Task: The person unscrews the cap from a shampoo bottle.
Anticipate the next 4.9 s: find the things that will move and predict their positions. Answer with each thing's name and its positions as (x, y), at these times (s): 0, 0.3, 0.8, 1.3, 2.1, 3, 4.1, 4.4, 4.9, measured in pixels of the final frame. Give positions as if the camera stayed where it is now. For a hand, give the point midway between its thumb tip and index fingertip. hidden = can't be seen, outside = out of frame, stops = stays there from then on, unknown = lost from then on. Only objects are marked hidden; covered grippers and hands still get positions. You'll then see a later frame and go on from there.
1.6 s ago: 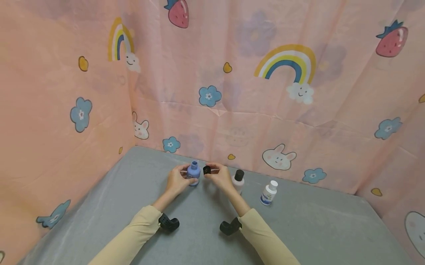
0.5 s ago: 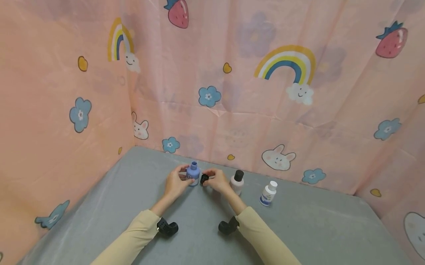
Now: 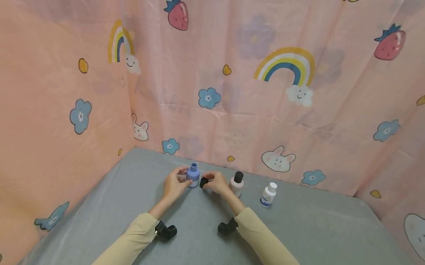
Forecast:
left hand: (196, 174) (197, 173) (199, 175) (205, 178) (219, 181) (233, 185) (241, 183) stops
right hand: (209, 182) (209, 181) (211, 179) (215, 183) (229, 189) (245, 189) (246, 176) stops

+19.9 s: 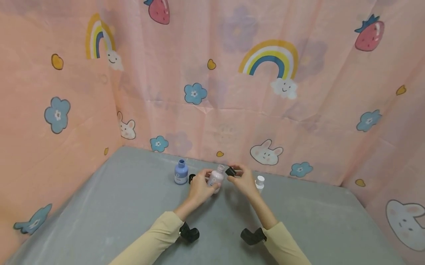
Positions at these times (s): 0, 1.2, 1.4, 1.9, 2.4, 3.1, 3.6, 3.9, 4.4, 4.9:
black bottle cap: (230, 172) (232, 177) (232, 179) (230, 182) (228, 185) stops
left hand: (222, 177) (224, 178) (225, 179) (223, 178) (222, 179) (219, 180) (217, 182) (220, 187) (230, 193) (243, 194)
right hand: (234, 171) (235, 177) (235, 178) (235, 182) (233, 185) (232, 186) (235, 183) (237, 184) (245, 188) (259, 188)

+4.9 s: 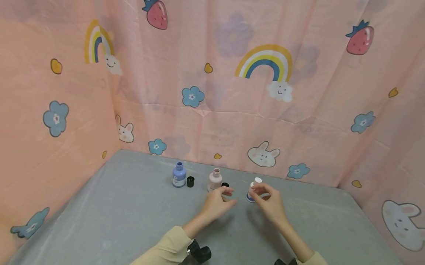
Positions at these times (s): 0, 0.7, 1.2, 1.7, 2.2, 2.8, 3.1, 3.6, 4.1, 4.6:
left hand: (241, 195) (253, 194) (258, 190) (259, 190) (259, 189) (259, 190) (259, 189) (260, 188) stops
right hand: (256, 189) (271, 187) (272, 186) (272, 183) (272, 181) (271, 178) (269, 176) (265, 176) stops

